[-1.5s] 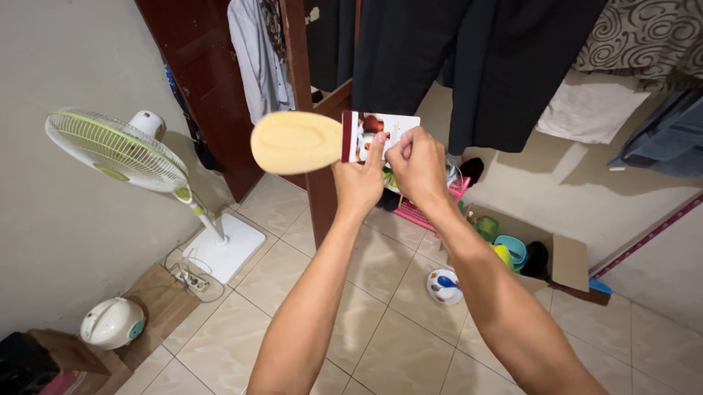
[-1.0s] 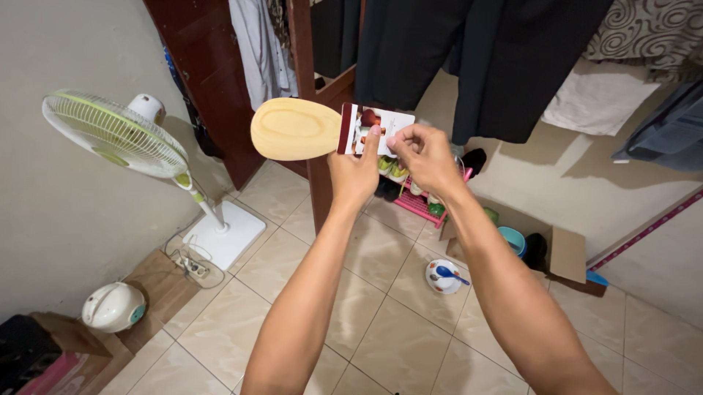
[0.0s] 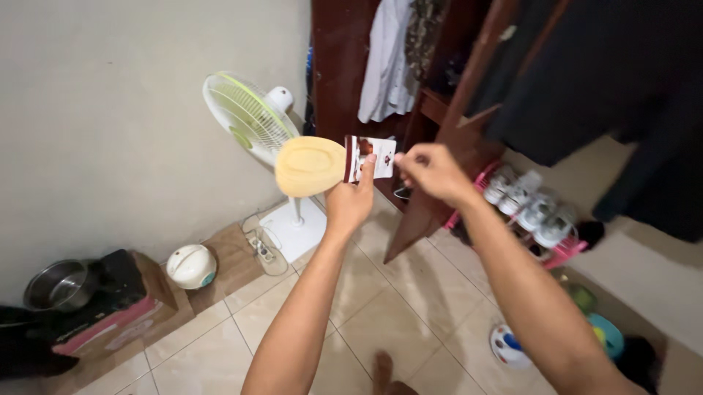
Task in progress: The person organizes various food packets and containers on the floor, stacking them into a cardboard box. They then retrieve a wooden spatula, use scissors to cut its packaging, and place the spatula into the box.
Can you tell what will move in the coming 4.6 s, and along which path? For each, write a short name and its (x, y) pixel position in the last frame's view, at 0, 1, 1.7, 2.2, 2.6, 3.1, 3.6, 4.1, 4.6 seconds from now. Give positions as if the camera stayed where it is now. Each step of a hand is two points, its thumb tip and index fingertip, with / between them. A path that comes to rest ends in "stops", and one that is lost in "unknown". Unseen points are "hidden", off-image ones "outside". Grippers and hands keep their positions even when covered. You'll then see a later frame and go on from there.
wooden spatula: (327, 163) (295, 13) (292, 24) (314, 117) (424, 265) outside outside hidden hidden
printed cardboard packaging sleeve: (370, 158) (329, 3) (331, 9) (362, 102) (492, 295) outside hidden hidden hidden
scissors with black and green handles: hidden hidden outside (365, 138) (475, 320) outside hidden hidden hidden
left hand: (371, 159)/(368, 156) (329, 1)/outside (326, 6)/(328, 3) (351, 103)/(362, 104) (487, 302)/(497, 293) outside unknown
right hand: (398, 158)/(402, 172) outside outside (366, 153)/(389, 140) (454, 341)/(497, 334) outside unknown

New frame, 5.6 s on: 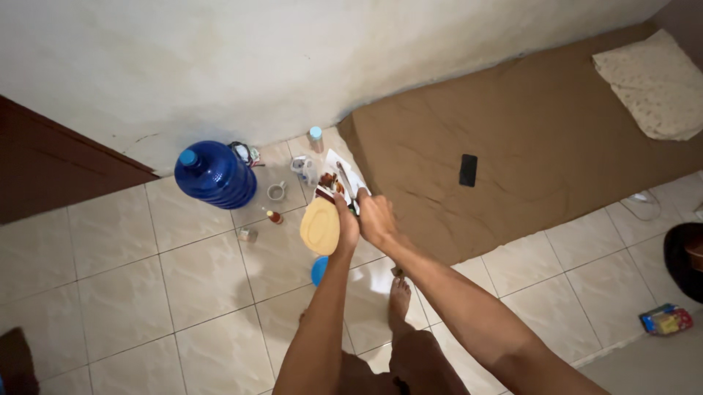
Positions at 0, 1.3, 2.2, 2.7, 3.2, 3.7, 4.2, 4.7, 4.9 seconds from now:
wooden spatula: (324, 213) (299, 206) (280, 171) (275, 137) (338, 78) (363, 73) (339, 73) (355, 71) (363, 77)
printed cardboard packaging sleeve: (337, 181) (324, 168) (358, 149) (357, 154) (390, 149) (399, 139) (375, 126) (380, 143) (386, 152)
scissors with black and green handles: (349, 192) (374, 206) (448, 134) (449, 130) (421, 148) (439, 145) (413, 149) (426, 168) (421, 166)
left hand: (337, 194)/(340, 188) (319, 188)/(321, 181) (311, 158)/(331, 140) (303, 129)/(333, 125) (379, 115)/(352, 107) (386, 128)/(366, 101) (351, 107)/(365, 99) (367, 125)/(371, 100) (374, 129)/(382, 106)
right hand: (360, 205)/(362, 202) (368, 211)/(376, 204) (419, 146)/(421, 121) (417, 149)/(430, 120) (402, 163)/(403, 146) (421, 156)/(418, 147) (388, 172)/(404, 142) (414, 196)/(444, 156) (423, 203)/(443, 157)

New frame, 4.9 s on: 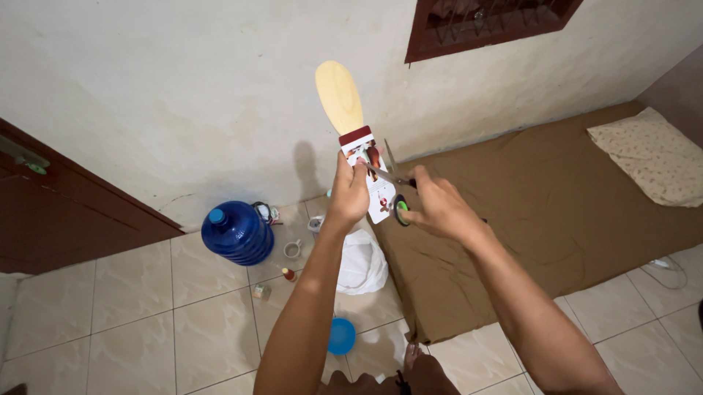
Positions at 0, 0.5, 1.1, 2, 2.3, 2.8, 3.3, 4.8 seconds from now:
wooden spatula: (350, 123) (347, 128) (348, 128) (339, 135) (358, 145) (356, 157) (320, 182) (330, 177)
printed cardboard packaging sleeve: (369, 174) (371, 175) (357, 163) (351, 184) (372, 192) (378, 199) (385, 212) (349, 210)
scissors with black and green handles: (394, 182) (395, 178) (367, 175) (398, 170) (392, 165) (394, 171) (397, 193) (396, 203)
left hand: (360, 158)/(365, 143) (359, 157)/(361, 147) (355, 157)/(352, 158) (341, 166)/(345, 163) (363, 177)/(364, 166) (343, 177)/(356, 183) (320, 194)/(329, 199) (326, 193)/(345, 197)
right hand: (398, 209)/(410, 176) (400, 202)/(411, 174) (365, 193)/(375, 175) (380, 180)/(393, 173) (377, 180)/(385, 169) (382, 187)/(386, 178) (387, 204)/(393, 196) (403, 208)/(396, 206)

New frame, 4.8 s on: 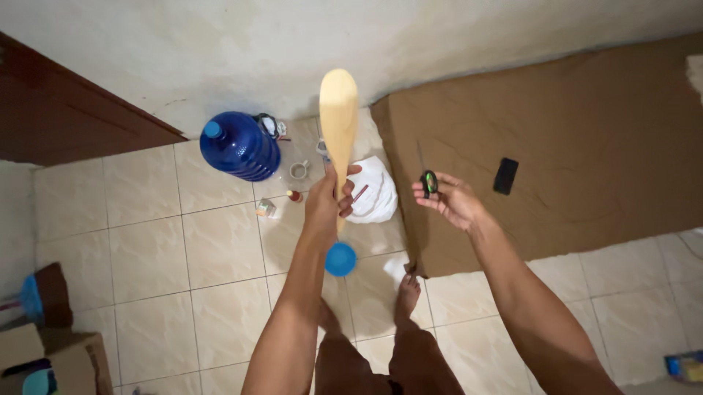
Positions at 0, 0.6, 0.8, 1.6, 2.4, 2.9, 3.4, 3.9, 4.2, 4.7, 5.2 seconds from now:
wooden spatula: (339, 140) (270, 213) (183, 322) hidden hidden hidden outside outside outside outside outside
scissors with black and green handles: (426, 174) (333, 236) (271, 356) outside hidden hidden outside outside outside outside outside
left hand: (330, 165)/(357, 170) (272, 238)/(301, 226) (190, 360)/(165, 315) unknown
right hand: (434, 183)/(425, 178) (357, 251)/(333, 235) (302, 356)/(274, 344) outside unknown

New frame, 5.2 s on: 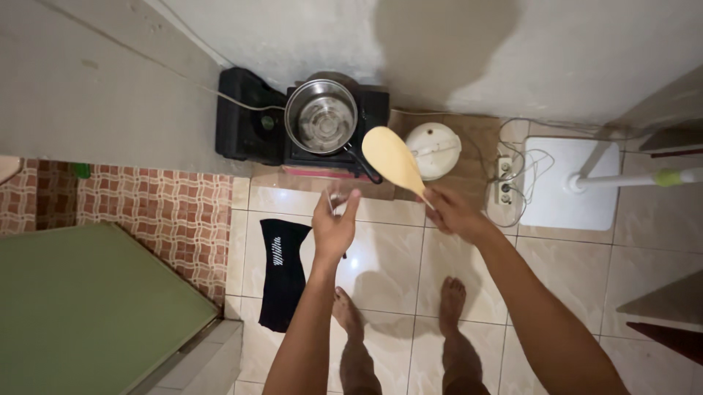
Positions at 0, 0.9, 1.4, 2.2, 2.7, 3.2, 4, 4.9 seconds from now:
wooden spatula: (401, 168) (589, 241) outside (698, 145) outside outside outside outside
scissors with black and green handles: (333, 214) (497, 245) (680, 197) (648, 180) (634, 173) outside outside outside
left hand: (356, 193)/(340, 182) (561, 226)/(549, 210) outside (577, 69)/(573, 78) outside/(697, 194) outside outside outside
right hand: (426, 190)/(421, 204) (644, 275)/(653, 253) outside outside outside outside outside outside

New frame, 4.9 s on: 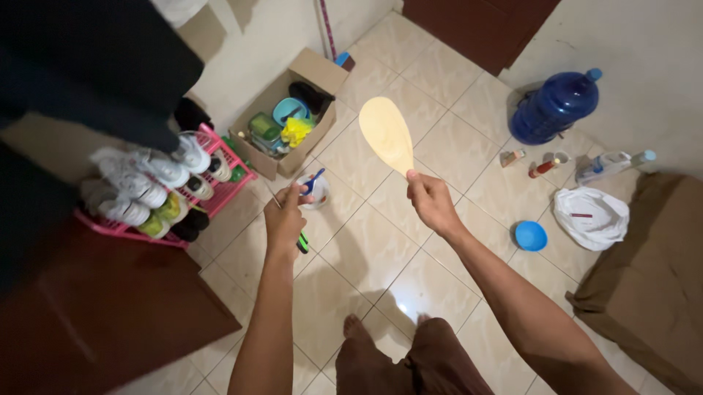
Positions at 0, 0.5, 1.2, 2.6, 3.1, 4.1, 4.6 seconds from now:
wooden spatula: (394, 148) (423, 59) (354, 46) (298, 64) (299, 30) (278, 68) (278, 127)
scissors with black and green handles: (292, 225) (319, 129) (310, 63) (318, 106) (329, 36) (311, 72) (311, 122)
left hand: (297, 186)/(307, 192) (323, 98)/(331, 105) (312, 47)/(317, 52) (309, 96)/(310, 103) (315, 16)/(318, 25) (300, 45)/(298, 52) (287, 110)/(298, 116)
right hand: (414, 171)/(412, 200) (439, 75)/(438, 109) (367, 54)/(368, 59) (322, 66)/(322, 71) (333, 24)/(329, 31) (319, 59)/(315, 52) (314, 94)/(315, 96)

